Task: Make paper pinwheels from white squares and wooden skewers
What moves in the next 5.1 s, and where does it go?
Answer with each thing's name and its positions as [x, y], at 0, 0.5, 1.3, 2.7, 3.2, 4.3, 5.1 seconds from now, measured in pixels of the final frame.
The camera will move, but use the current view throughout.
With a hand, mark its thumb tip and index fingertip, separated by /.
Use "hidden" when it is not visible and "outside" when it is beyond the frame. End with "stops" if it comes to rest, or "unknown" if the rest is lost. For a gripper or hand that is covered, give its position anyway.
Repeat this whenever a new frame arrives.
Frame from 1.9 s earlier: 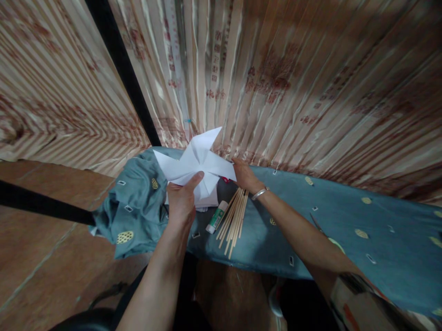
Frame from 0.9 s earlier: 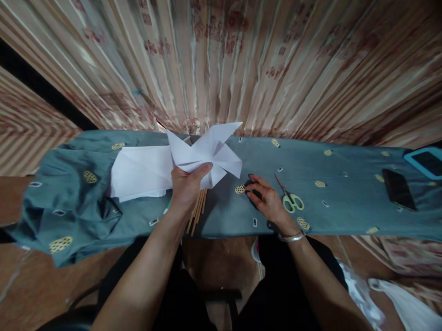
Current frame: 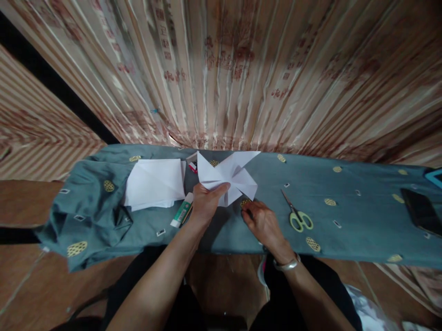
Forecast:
white paper pinwheel: [227, 178] [228, 179] [256, 191] [270, 201] [270, 201] [266, 201] [267, 203]
left hand: [232, 183]/[227, 180] [234, 185]/[228, 180] [259, 198]/[255, 192] [269, 208]/[268, 202] [268, 209]/[269, 203] [268, 211]/[265, 205] [268, 213]/[264, 207]
right hand: [245, 210]/[241, 210] [250, 214]/[243, 213] [275, 218]/[273, 220] [275, 216]/[276, 215] [276, 218]/[276, 216] [273, 213]/[276, 213] [273, 215]/[287, 183]

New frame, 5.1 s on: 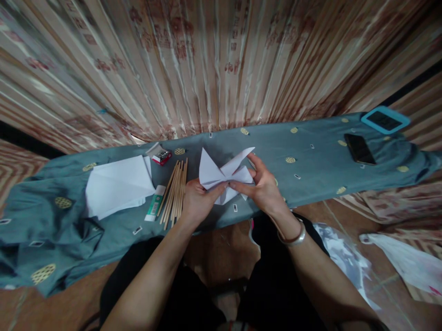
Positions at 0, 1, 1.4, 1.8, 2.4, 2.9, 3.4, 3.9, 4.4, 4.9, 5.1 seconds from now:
left hand: [227, 184]/[224, 180] [227, 182]/[219, 180] [228, 182]/[224, 181] [225, 182]/[221, 179] [225, 182]/[220, 180] [226, 182]/[221, 179] [225, 181]/[220, 180] [225, 181]/[219, 177] stops
right hand: [229, 184]/[243, 153] [226, 183]/[239, 156] [228, 183]/[239, 158] [226, 182]/[236, 160] [226, 182]/[236, 161] [226, 183]/[234, 163] [226, 182]/[233, 166] [225, 182]/[233, 165] [224, 184]/[233, 165] [224, 185]/[230, 167] [224, 186]/[230, 168]

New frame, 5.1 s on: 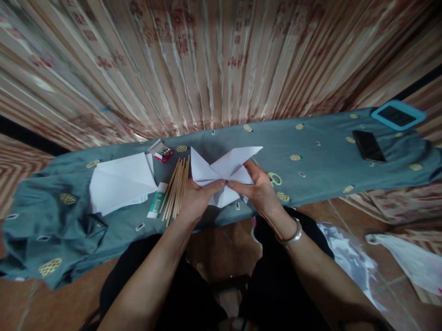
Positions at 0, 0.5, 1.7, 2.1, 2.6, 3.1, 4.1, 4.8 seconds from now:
white paper pinwheel: [225, 175] [226, 181] [235, 183] [234, 183] [226, 183] [233, 181] [233, 189] [250, 205]
wooden skewer: hidden hidden hidden hidden hidden hidden [189, 179] [227, 197]
small thumbtack: [227, 182] [228, 186] [236, 187] [235, 187] [228, 187] [235, 185] [236, 195] hidden
left hand: [226, 182]/[219, 172] [227, 187]/[223, 181] [198, 198]/[198, 189] [159, 191]/[162, 186] [161, 192]/[163, 186] [185, 182]/[188, 179] [193, 170]/[193, 169] [234, 192]/[232, 197]
right hand: [226, 183]/[232, 165] [227, 187]/[234, 168] [236, 185]/[244, 175] [235, 185]/[242, 173] [227, 187]/[233, 174] [234, 184]/[239, 173] [236, 194]/[238, 176] [260, 200]/[256, 182]

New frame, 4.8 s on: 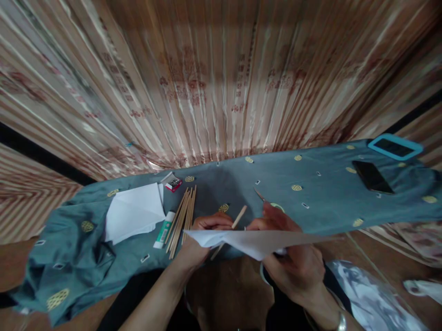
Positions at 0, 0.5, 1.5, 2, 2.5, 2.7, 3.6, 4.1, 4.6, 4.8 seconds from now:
white paper pinwheel: [249, 242] [260, 254] [260, 252] [259, 254] [259, 253] [259, 253] [258, 253] [259, 239] [234, 209] [229, 215]
wooden skewer: [229, 232] [243, 228] [245, 227] [245, 229] [245, 228] [245, 228] [245, 229] [241, 228] [216, 242] [213, 248]
left hand: [235, 228]/[234, 231] [238, 232]/[238, 239] [237, 237]/[235, 246] [238, 239]/[235, 245] [238, 239]/[232, 248] [238, 239]/[233, 247] [235, 237]/[233, 248] [234, 235]/[234, 239] [228, 231]/[225, 235] [224, 236]/[222, 237]
right hand: [258, 237]/[253, 221] [270, 249]/[277, 210] [262, 248]/[278, 209] [260, 254]/[275, 209] [259, 253]/[276, 208] [259, 254]/[276, 208] [259, 252]/[272, 208] [255, 235]/[259, 207] [237, 211]/[240, 203] [231, 217]/[233, 209]

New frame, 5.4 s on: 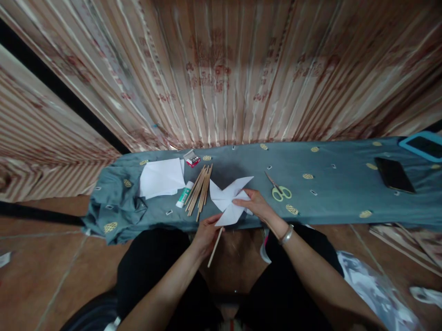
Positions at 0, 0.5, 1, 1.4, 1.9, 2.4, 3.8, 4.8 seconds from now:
white paper pinwheel: [230, 200] [225, 206] stops
left hand: [229, 225]/[227, 214] [228, 229]/[226, 221] [228, 230]/[226, 222] stops
right hand: [232, 202]/[233, 198] [227, 208]/[227, 204] [230, 209]/[227, 208] [231, 209]/[226, 208] [232, 208]/[228, 207] [231, 208]/[228, 206] [230, 207]/[228, 207] [233, 205]/[233, 206]

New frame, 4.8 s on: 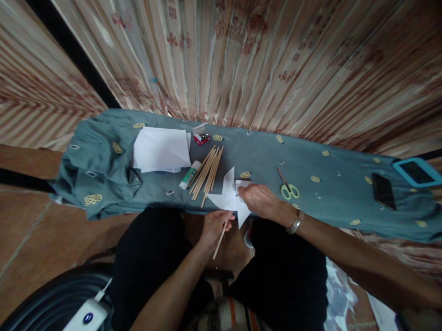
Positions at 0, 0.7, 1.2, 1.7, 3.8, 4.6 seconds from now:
right hand: [243, 195]/[240, 195] [240, 200]/[242, 206] [240, 200]/[242, 206] [237, 198]/[237, 201] [231, 194]/[235, 168] [242, 182]/[242, 173]

